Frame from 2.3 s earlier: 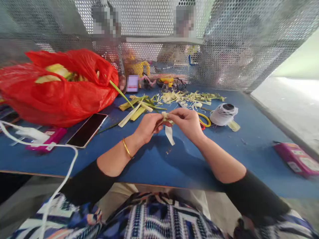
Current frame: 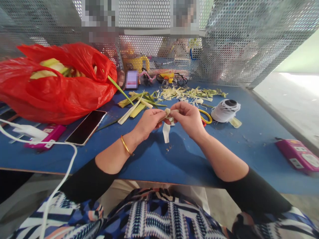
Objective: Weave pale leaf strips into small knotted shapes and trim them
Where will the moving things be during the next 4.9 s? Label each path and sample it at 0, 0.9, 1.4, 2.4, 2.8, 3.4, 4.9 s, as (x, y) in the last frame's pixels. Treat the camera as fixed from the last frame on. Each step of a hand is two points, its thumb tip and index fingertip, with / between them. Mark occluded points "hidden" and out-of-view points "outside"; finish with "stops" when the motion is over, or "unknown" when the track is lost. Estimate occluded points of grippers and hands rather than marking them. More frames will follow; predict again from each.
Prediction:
pale woven leaf strip piece: (168, 116) (167, 119) (168, 118) (172, 124) (172, 125) (173, 123) (170, 115)
left hand: (169, 113)/(169, 121) (172, 114)/(171, 122) (168, 115)/(170, 121) (171, 121)/(173, 129) (169, 124)/(173, 130) (172, 124)/(175, 133) (169, 108)/(170, 118)
right hand: (169, 112)/(171, 113) (166, 112)/(170, 116) (171, 114)/(171, 117) (175, 105)/(178, 108) (183, 99)/(185, 104) (192, 93)/(192, 99) (179, 105)/(175, 106)

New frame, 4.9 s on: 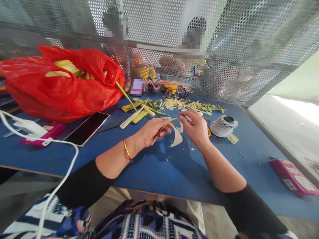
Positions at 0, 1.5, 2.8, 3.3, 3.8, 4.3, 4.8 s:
pale woven leaf strip piece: (172, 125) (161, 116) (171, 125) (173, 131) (177, 140) (177, 143) (171, 128)
left hand: (172, 118)/(173, 128) (165, 116)/(167, 115) (172, 121)/(173, 129) (176, 131)/(175, 136) (183, 140)/(183, 149) (183, 143)/(185, 152) (171, 120)/(175, 130)
right hand: (181, 116)/(178, 117) (170, 136)/(160, 131) (173, 121)/(169, 121) (173, 118)/(171, 127) (170, 124)/(173, 128) (169, 127)/(171, 130) (173, 124)/(172, 127)

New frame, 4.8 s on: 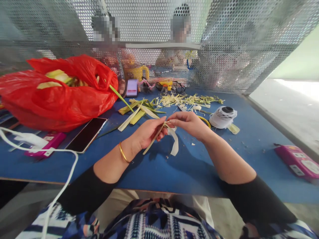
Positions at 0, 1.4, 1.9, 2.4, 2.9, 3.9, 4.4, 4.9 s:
pale woven leaf strip piece: (167, 125) (161, 117) (159, 117) (161, 117) (164, 119) (169, 122) (165, 120) (155, 111)
left hand: (167, 117)/(172, 127) (169, 121)/(167, 120) (164, 118)/(165, 114) (164, 117)/(163, 118) (161, 113)/(165, 118) (164, 119)/(169, 122) (163, 119)/(166, 121) (153, 108)/(156, 111)
right hand: (169, 121)/(168, 124) (161, 131)/(162, 136) (164, 127)/(158, 129) (163, 120)/(168, 127) (171, 115)/(174, 126) (176, 113)/(171, 111) (163, 126)/(171, 133) (176, 115)/(181, 124)

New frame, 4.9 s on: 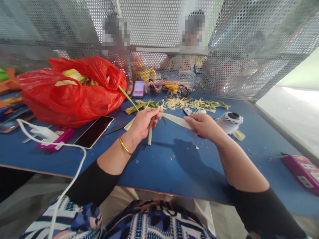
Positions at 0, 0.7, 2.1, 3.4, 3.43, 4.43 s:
pale woven leaf strip piece: (161, 113) (172, 114) (169, 103) (178, 108) stops
left hand: (160, 110)/(162, 113) (176, 110)/(175, 116) (169, 99)/(173, 97) (178, 106)/(181, 105) (178, 106)/(181, 105) (183, 107)/(180, 109)
right hand: (182, 118)/(186, 127) (189, 116)/(186, 120) (174, 116)/(169, 116) (184, 105)/(187, 109) (184, 105)/(187, 109) (184, 107)/(176, 109)

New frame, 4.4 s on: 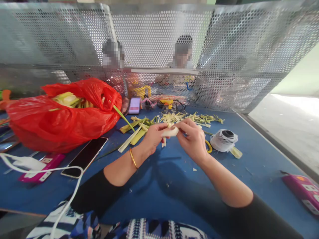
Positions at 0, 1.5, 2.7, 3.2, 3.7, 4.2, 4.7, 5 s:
pale woven leaf strip piece: (169, 130) (173, 137) (171, 134) (171, 128) (168, 125) (172, 128) (172, 129) (172, 131)
left hand: (176, 130)/(173, 131) (174, 133)/(175, 133) (174, 131)/(174, 130) (173, 126)/(169, 128) (169, 125)/(166, 127) (169, 127)/(166, 124) (172, 129)/(168, 127) (173, 131)/(170, 130)

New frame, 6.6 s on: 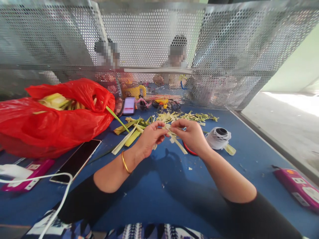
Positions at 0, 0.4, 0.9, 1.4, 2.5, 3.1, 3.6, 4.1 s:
pale woven leaf strip piece: (168, 129) (170, 131) (169, 131) (169, 130) (175, 140) (181, 153) (178, 149) (170, 135)
left hand: (169, 132)/(165, 128) (171, 134)/(166, 130) (172, 136)/(167, 134) (171, 137)/(168, 134) (175, 143)/(176, 145) (184, 159)/(182, 161) (184, 151)/(181, 156) (175, 136)/(171, 140)
right hand: (170, 129)/(171, 130) (170, 131)/(172, 132) (172, 130)/(174, 136) (174, 131)/(174, 129) (172, 130)/(174, 134) (184, 117)/(184, 120) (173, 118)/(174, 125) (172, 134)/(179, 140)

